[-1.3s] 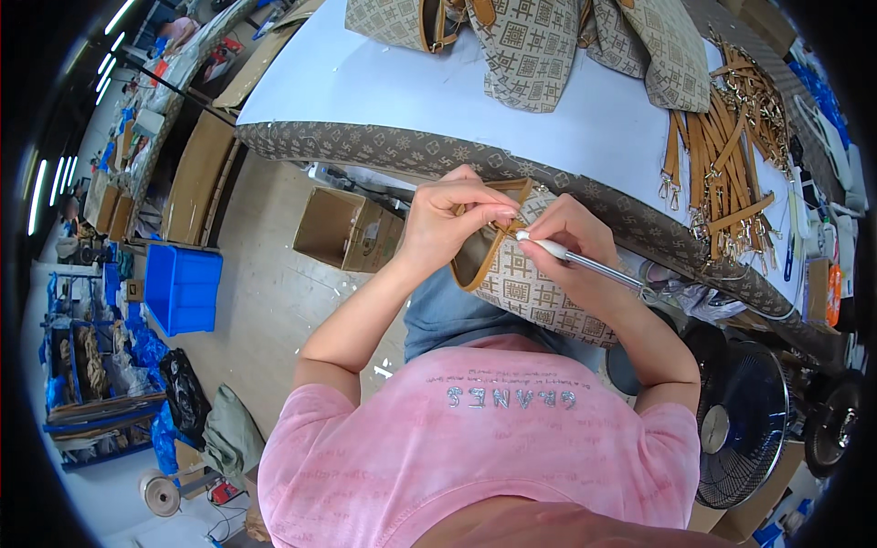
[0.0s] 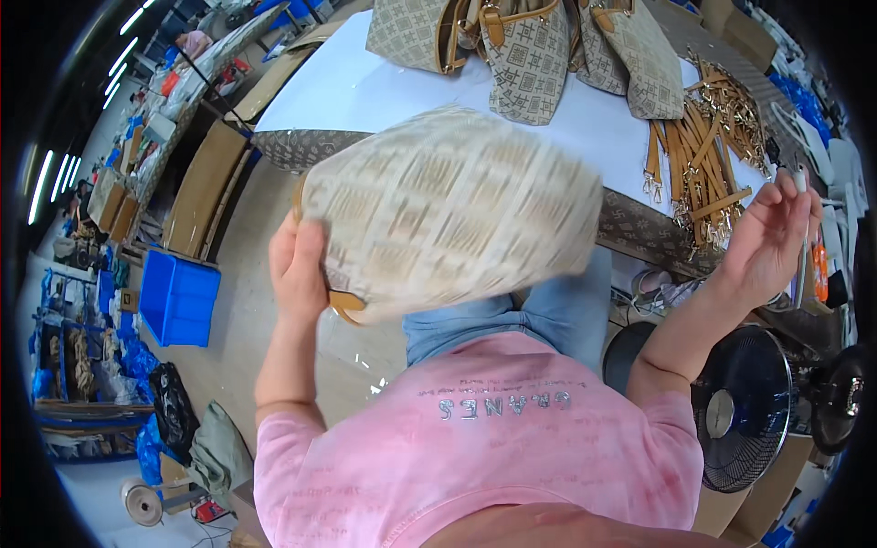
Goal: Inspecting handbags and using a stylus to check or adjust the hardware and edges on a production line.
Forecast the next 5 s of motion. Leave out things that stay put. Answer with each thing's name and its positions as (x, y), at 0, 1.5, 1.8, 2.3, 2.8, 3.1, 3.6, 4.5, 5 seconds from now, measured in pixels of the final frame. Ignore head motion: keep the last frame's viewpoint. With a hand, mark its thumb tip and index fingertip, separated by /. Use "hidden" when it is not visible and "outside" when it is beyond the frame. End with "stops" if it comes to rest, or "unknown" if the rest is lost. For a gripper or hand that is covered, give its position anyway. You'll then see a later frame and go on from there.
white and silver corded stylus: (802, 240) (567, 240) (569, 235) (562, 248) (563, 251) (565, 248) (582, 253) (650, 245) (647, 238)
beige patterned handbag with tan trim: (445, 212) (526, 255) (525, 256) (521, 256) (523, 254) (524, 254) (509, 249) (527, 253) (539, 251)
left hand: (329, 215)/(339, 210) (472, 238)/(489, 228) (477, 237)/(490, 230) (483, 234)/(495, 226) (486, 234)/(499, 227) (478, 223)/(494, 212) (412, 262)/(410, 211) (375, 181)/(360, 158) (416, 192)/(409, 189)
right hand: (805, 209)/(807, 196) (523, 239)/(532, 238) (523, 239)/(532, 235) (515, 246)/(523, 241) (515, 250)/(522, 243) (521, 245)/(526, 240) (538, 255)/(573, 231) (592, 228)/(641, 213) (591, 218)/(639, 204)

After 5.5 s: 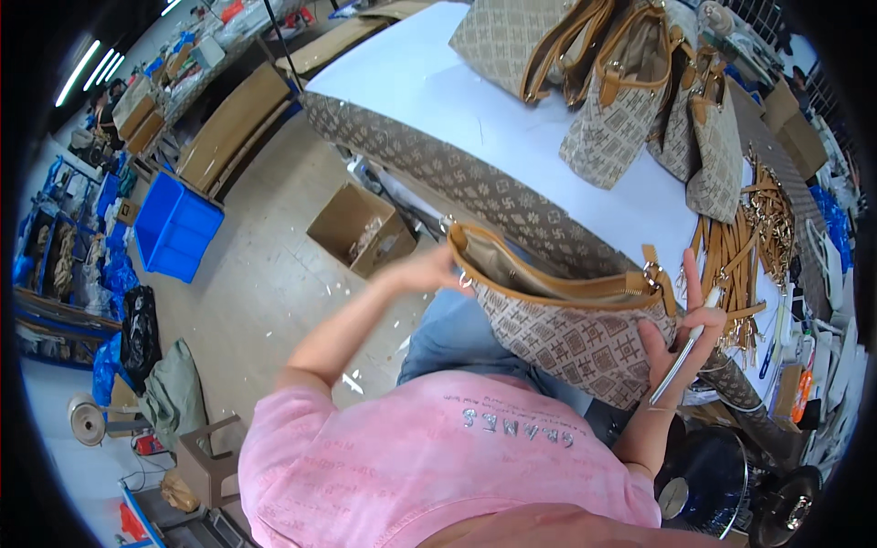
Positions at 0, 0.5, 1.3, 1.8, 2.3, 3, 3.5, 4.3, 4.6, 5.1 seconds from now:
white and silver corded stylus: (684, 349) (738, 361) (749, 373) (750, 393) (675, 376) hidden hidden (703, 404) (689, 416) (670, 250)
beige patterned handbag with tan trim: (569, 315) (339, 43) (411, 71) (411, 71) (411, 71) (416, 311) (394, 300) (440, 66) stops
beige patterned handbag with tan trim: (510, 45) (510, 45) (516, 14) (579, 80) (531, 305) (691, 386) (633, 380) (578, 325) (595, 327) (561, 300)
left hand: (476, 285)/(487, 227) (261, 90)/(256, 77) outside outside (604, 361)/(597, 343) (419, 346)/(419, 358) (378, 336)/(376, 337) (441, 29)/(427, 16) (545, 243)/(546, 200) (512, 220)/(508, 195)
right hand: (644, 315)/(692, 318) (754, 313)/(758, 320) (758, 334)/(763, 342) (771, 347)/(765, 344) (690, 352)/(685, 333) (787, 368)/(783, 378) (771, 354)/(761, 361) (721, 362)/(708, 369) (705, 386)/(695, 389) (702, 267)/(651, 243)

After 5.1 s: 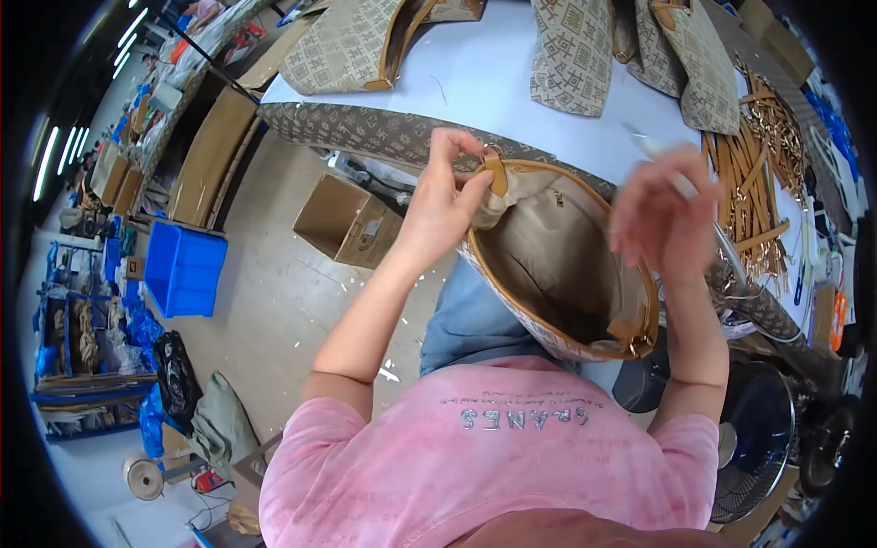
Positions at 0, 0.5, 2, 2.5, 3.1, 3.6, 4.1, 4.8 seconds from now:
white and silver corded stylus: (674, 178) (605, 137) (586, 144) (584, 144) (587, 139) (590, 134) (602, 124) (593, 128)
beige patterned handbag with tan trim: (555, 260) (557, 249) (558, 251) (557, 250) stops
left hand: (489, 178)/(477, 152) (506, 172)/(503, 150) (508, 194)/(523, 176) (512, 195)/(525, 177) (516, 195)/(526, 177) (508, 180)/(508, 160) (486, 154)/(487, 141) (490, 156)/(488, 151)
right hand: (718, 194)/(649, 173) (582, 117)/(554, 130) (528, 158)/(540, 154) (527, 160)/(539, 156) unknown

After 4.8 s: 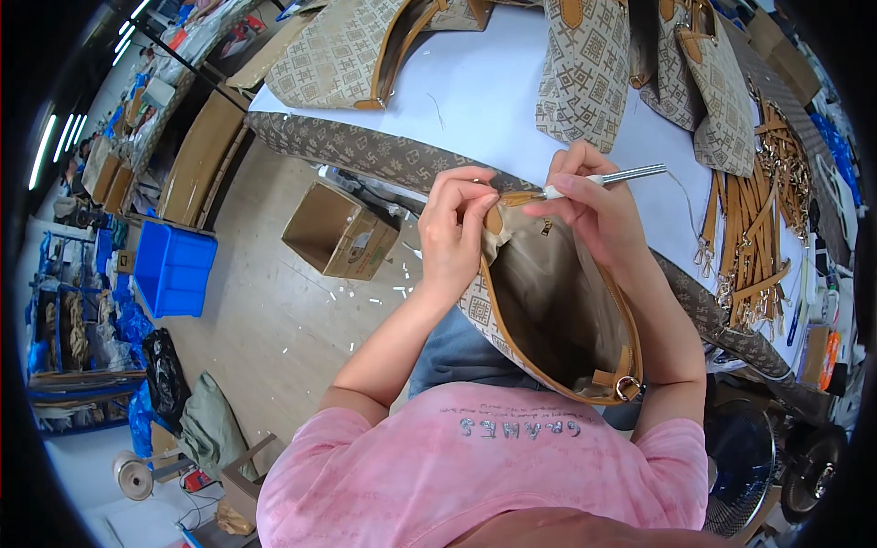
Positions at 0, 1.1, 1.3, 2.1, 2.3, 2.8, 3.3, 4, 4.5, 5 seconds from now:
white and silver corded stylus: (606, 179) (603, 315) (556, 339) (582, 368) (586, 368) (591, 370) (639, 319) (604, 337) stops
beige patterned handbag with tan trim: (552, 301) (500, 304) (469, 288) (467, 284) (472, 283) stops
left hand: (488, 196)/(486, 191) (472, 322)/(481, 306) (461, 334)/(480, 323) (500, 355)/(507, 344) (509, 358)/(514, 349) (514, 356)/(514, 349) (524, 358)/(525, 345) (526, 351)/(525, 341) (526, 351)/(526, 341) unknown
right hand: (560, 177)/(571, 184) (555, 317)/(573, 293) (525, 323)/(535, 323) (538, 363)/(556, 366) (542, 364)/(558, 367) (547, 359)/(560, 361) (665, 295)/(602, 322) (551, 353)/(558, 345) (551, 360)/(558, 351) (551, 360)/(558, 352)

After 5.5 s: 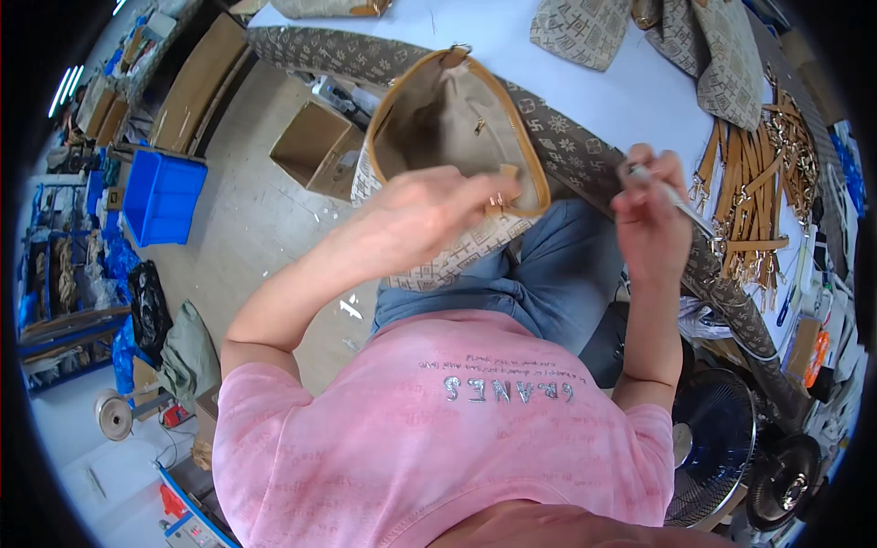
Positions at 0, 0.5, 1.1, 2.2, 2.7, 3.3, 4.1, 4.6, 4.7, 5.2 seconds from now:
white and silver corded stylus: (671, 197) (775, 255) (667, 228) (643, 236) (634, 239) (630, 240) (797, 382) (806, 439) (818, 371) (699, 232)
beige patterned handbag with tan trim: (445, 164) (593, 229) (560, 234) (559, 231) (558, 230) (559, 232) (482, 133) (529, 277) (545, 239) (556, 226)
left hand: (483, 220)/(512, 193) (581, 193)/(610, 146) (544, 193)/(560, 185) (550, 188)/(565, 178) (558, 188)/(566, 176) (561, 189)/(568, 178) (413, 188)/(409, 193) (484, 312)/(520, 208) (531, 259)/(559, 183) (571, 164)/(576, 91)
right hand: (651, 189)/(649, 180) (776, 231)/(764, 222) (626, 205)/(630, 207) (590, 212)/(602, 212) (581, 212)/(594, 212) (579, 212)/(591, 212) (810, 369)/(804, 368) (819, 434)/(818, 427) (818, 389)/(813, 383) (672, 201)/(669, 206)

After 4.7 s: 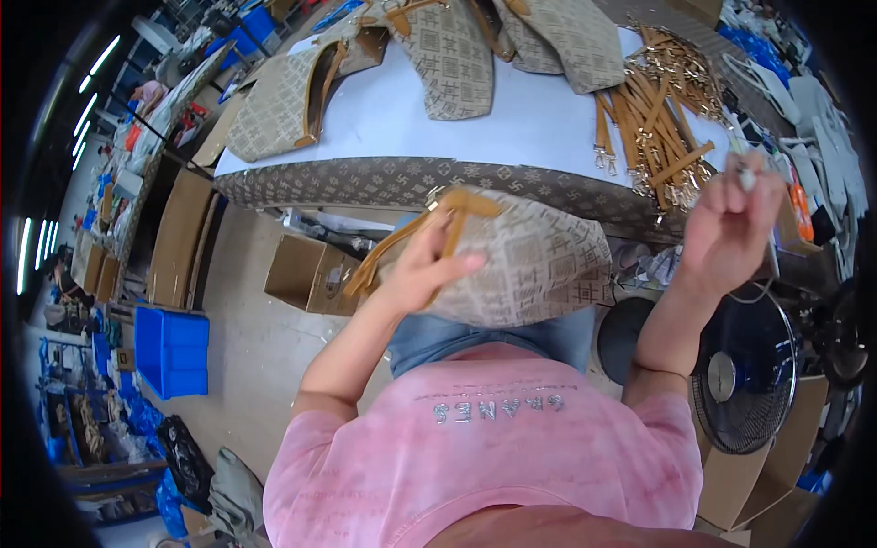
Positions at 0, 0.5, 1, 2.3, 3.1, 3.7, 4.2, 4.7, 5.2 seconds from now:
white and silver corded stylus: (747, 185) (591, 179) (583, 174) (552, 178) (592, 199) (766, 175) (728, 167) (731, 182) (800, 253)
beige patterned handbag with tan trim: (500, 260) (507, 244) (509, 241) (504, 242) (515, 253) (319, 55) (272, 85) stops
beige patterned handbag with tan trim: (381, 0) (381, 0) (381, 0) (381, 0) (381, 0) (381, 0) (381, 0) outside outside
left hand: (477, 265)/(477, 208) (483, 192)/(463, 140) (480, 173)/(482, 167) (473, 169)/(477, 162) (445, 200)/(427, 136) (235, 115)/(222, 117) (250, 70)/(236, 57) outside unknown
right hand: (759, 196)/(753, 197) (556, 171)/(560, 177) (535, 170)/(542, 173) (501, 185)/(507, 176) (534, 216)/(571, 178) (754, 136)/(753, 141) (717, 126)/(718, 135) (724, 144)/(728, 148) (801, 210)/(806, 214)

